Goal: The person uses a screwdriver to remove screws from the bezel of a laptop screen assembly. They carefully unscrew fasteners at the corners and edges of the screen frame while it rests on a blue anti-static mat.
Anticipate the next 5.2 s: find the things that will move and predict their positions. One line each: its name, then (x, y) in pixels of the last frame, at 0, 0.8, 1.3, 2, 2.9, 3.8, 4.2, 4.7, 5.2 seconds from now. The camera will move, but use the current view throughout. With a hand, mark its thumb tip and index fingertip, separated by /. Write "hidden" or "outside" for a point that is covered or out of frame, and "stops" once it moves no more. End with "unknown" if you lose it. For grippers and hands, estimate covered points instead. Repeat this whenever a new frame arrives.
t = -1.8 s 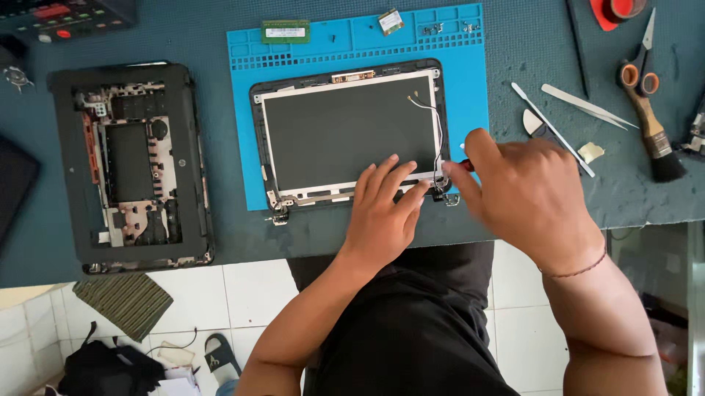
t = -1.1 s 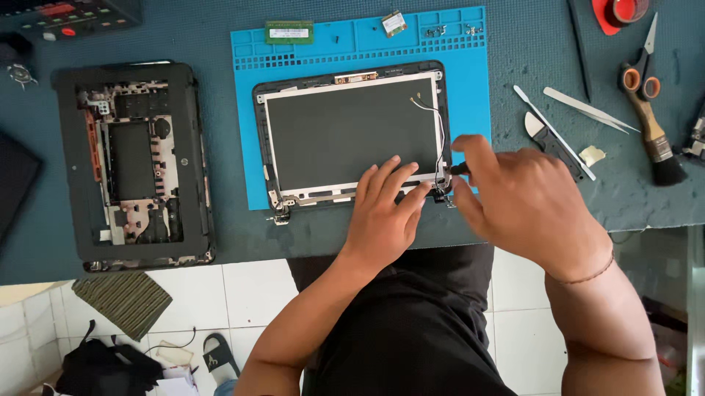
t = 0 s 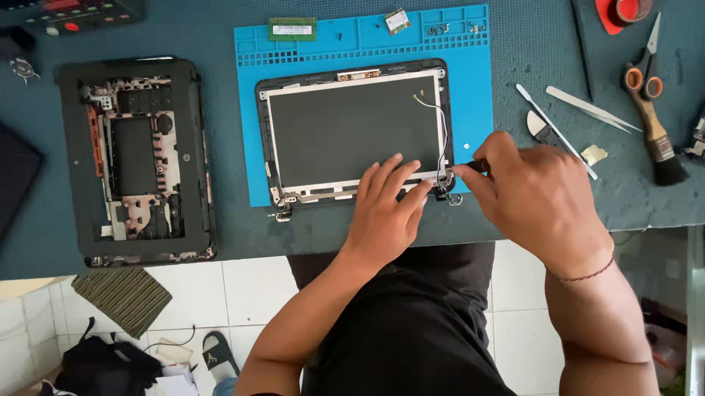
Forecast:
black and red screwdriver: (479, 166) (516, 177) (524, 182) (520, 180) (520, 179) (472, 201) (473, 200) (467, 205) (475, 193)
left hand: (421, 197)/(428, 184) (428, 197)/(430, 185) (439, 200)/(429, 182) (435, 194)/(429, 184) (451, 208)/(433, 182) (430, 203)/(433, 189) (433, 208)/(438, 205) (416, 207)/(425, 207) (409, 194)/(416, 193)
right hand: (458, 170)/(495, 163) (529, 170)/(540, 162) (566, 166)/(546, 173) (560, 163)/(537, 170) (562, 163)/(538, 171) (485, 211)/(488, 201) (480, 208)/(491, 196) (474, 213)/(484, 202) (491, 200)/(500, 192)

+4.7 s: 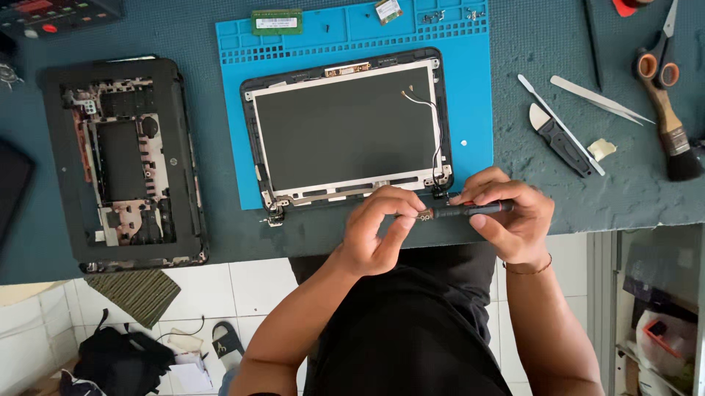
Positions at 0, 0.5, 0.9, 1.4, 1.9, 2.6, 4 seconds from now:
black and red screwdriver: (460, 210) (470, 196) (472, 195) (470, 195) (459, 200) (458, 200) (439, 189)
left hand: (407, 213)/(415, 213) (400, 198)/(407, 197) (405, 201)/(411, 198) (404, 203)/(410, 200) (390, 210)/(394, 203) (429, 204)/(419, 186) (424, 202)/(421, 184)
right hand: (469, 216)/(479, 205) (487, 202)/(497, 193) (489, 199)/(498, 190) (504, 179)/(495, 186) (486, 185)/(488, 189) (453, 203)/(454, 189) (422, 195)/(469, 201)

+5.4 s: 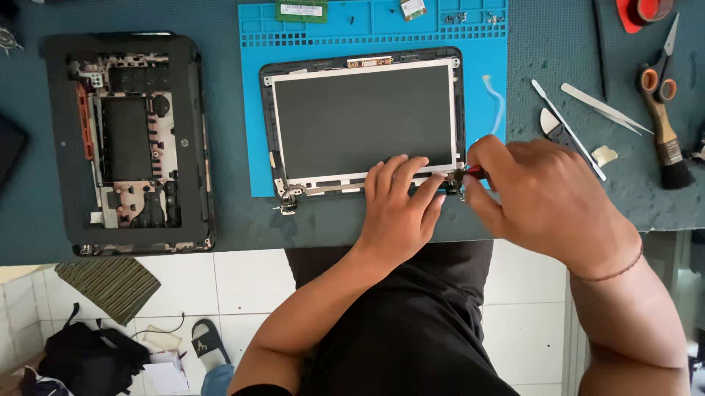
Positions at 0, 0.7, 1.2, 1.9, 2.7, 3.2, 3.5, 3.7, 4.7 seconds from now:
black and red screwdriver: (474, 173) (471, 175) (473, 176) (475, 176) (467, 177) (473, 179) (475, 179) (475, 180) (531, 176)
right hand: (474, 173)/(484, 166) (457, 185)/(486, 173) (449, 171)/(479, 183) (450, 175)/(498, 175) (465, 179)/(491, 182) (471, 179)/(498, 183) (473, 184)/(484, 167) (465, 184)/(498, 176) (555, 173)/(554, 172)

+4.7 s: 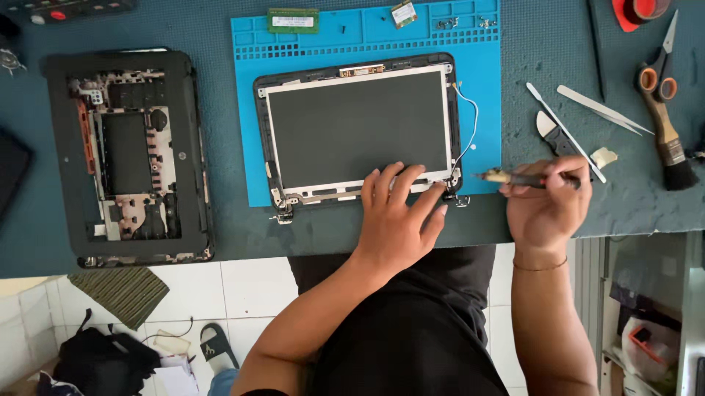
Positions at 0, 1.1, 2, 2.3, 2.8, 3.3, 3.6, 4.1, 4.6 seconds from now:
black and red screwdriver: (527, 179) (485, 202) (485, 211) (484, 213) (492, 202) stops
left hand: (441, 205)/(440, 189) (435, 207)/(438, 201) (434, 219)/(437, 216) (413, 205)/(421, 202) (423, 205)/(430, 201) (417, 201)/(424, 200) stops
right hand: (551, 177)/(549, 175) (484, 205)/(494, 197) (486, 210)/(493, 205) (499, 211)/(505, 202) (509, 207)/(521, 198) (509, 202)/(517, 197) (507, 203)/(518, 198) (507, 207)/(517, 198) (511, 202)/(515, 195)

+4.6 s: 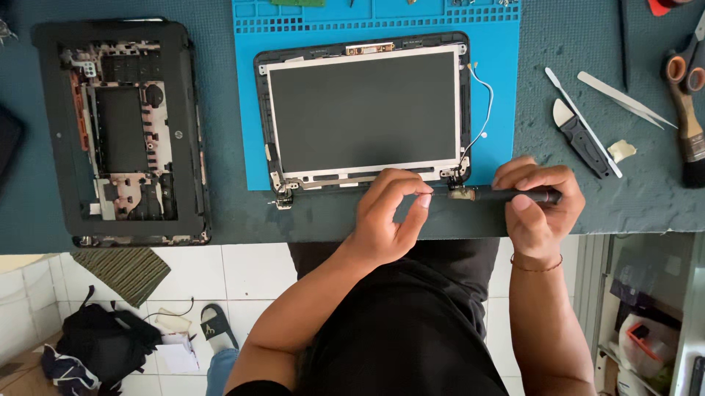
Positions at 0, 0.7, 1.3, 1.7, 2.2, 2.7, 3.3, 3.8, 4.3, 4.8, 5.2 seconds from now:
black and red screwdriver: (496, 195) (533, 182) (509, 185) (520, 191) (558, 172) (326, 95) (264, 63) (257, 73) (238, 78) (250, 76) (251, 75)
laptop screen assembly: (363, 112) (363, 112) (364, 114) (377, 121) (368, 126) stops
left hand: (423, 195)/(427, 191) (324, 218)/(313, 203) (287, 201)/(262, 182) (295, 211)/(273, 207) (270, 186)/(270, 184) (308, 154)/(288, 117) (311, 148)/(286, 112) stops
right hand: (520, 196)/(526, 188) (555, 185)/(558, 179) (532, 190)/(535, 180) (542, 198)/(548, 184) (576, 180)/(598, 166) (332, 100)/(347, 89) (269, 68)/(248, 14) (267, 78)/(233, 35) (262, 80)/(211, 43) (272, 77)/(228, 39) (275, 76)/(232, 38)

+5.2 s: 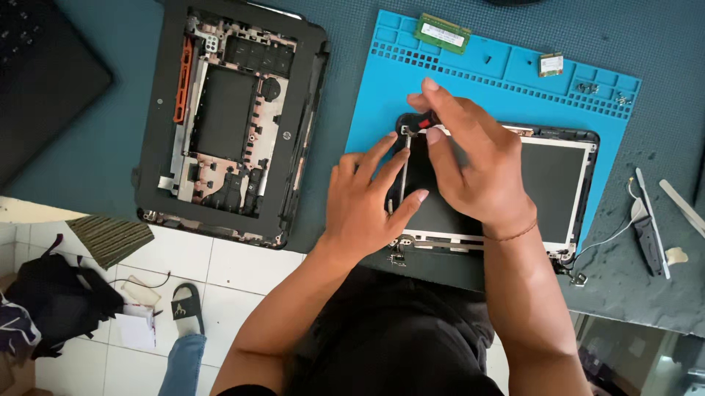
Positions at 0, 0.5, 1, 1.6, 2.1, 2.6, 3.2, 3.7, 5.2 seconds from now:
right hand: (439, 126)/(432, 88) (440, 125)/(429, 91) (438, 128)/(425, 97) (433, 123)/(423, 102) (429, 120)/(424, 102) (421, 125)/(418, 107) (438, 128)/(423, 103) (435, 128)/(423, 98) (422, 122)/(416, 109)

